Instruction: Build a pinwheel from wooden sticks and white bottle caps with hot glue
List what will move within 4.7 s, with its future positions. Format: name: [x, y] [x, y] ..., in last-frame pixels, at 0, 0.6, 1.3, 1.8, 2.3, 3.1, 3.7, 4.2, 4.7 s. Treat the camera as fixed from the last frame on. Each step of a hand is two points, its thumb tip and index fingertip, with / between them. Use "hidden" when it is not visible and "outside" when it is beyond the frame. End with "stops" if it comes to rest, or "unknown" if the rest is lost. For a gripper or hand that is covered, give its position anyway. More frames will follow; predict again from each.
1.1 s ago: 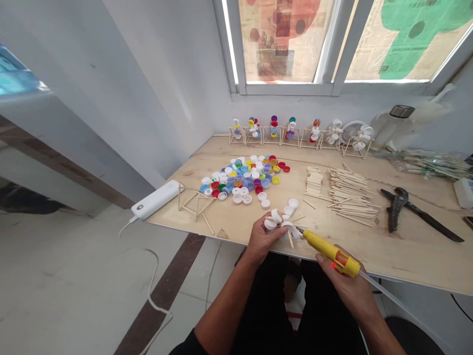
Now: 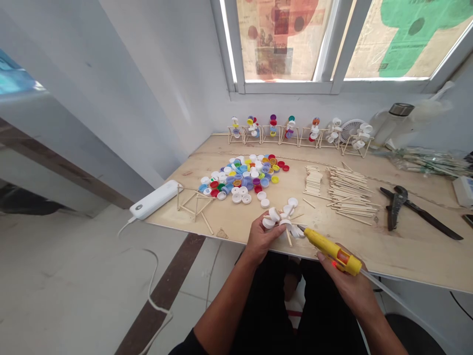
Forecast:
yellow hot glue gun: [334, 252] [339, 253] [337, 251] [337, 251] [336, 251] [339, 251] [347, 252] [448, 250] [469, 235]
right hand: [320, 253]/[322, 257] [323, 253]/[329, 263] [322, 253]/[329, 261] [323, 253]/[327, 258] [322, 251]/[327, 255] [326, 255]/[332, 263] [333, 255]/[340, 262] [412, 246]/[419, 249] [441, 234]/[453, 241]

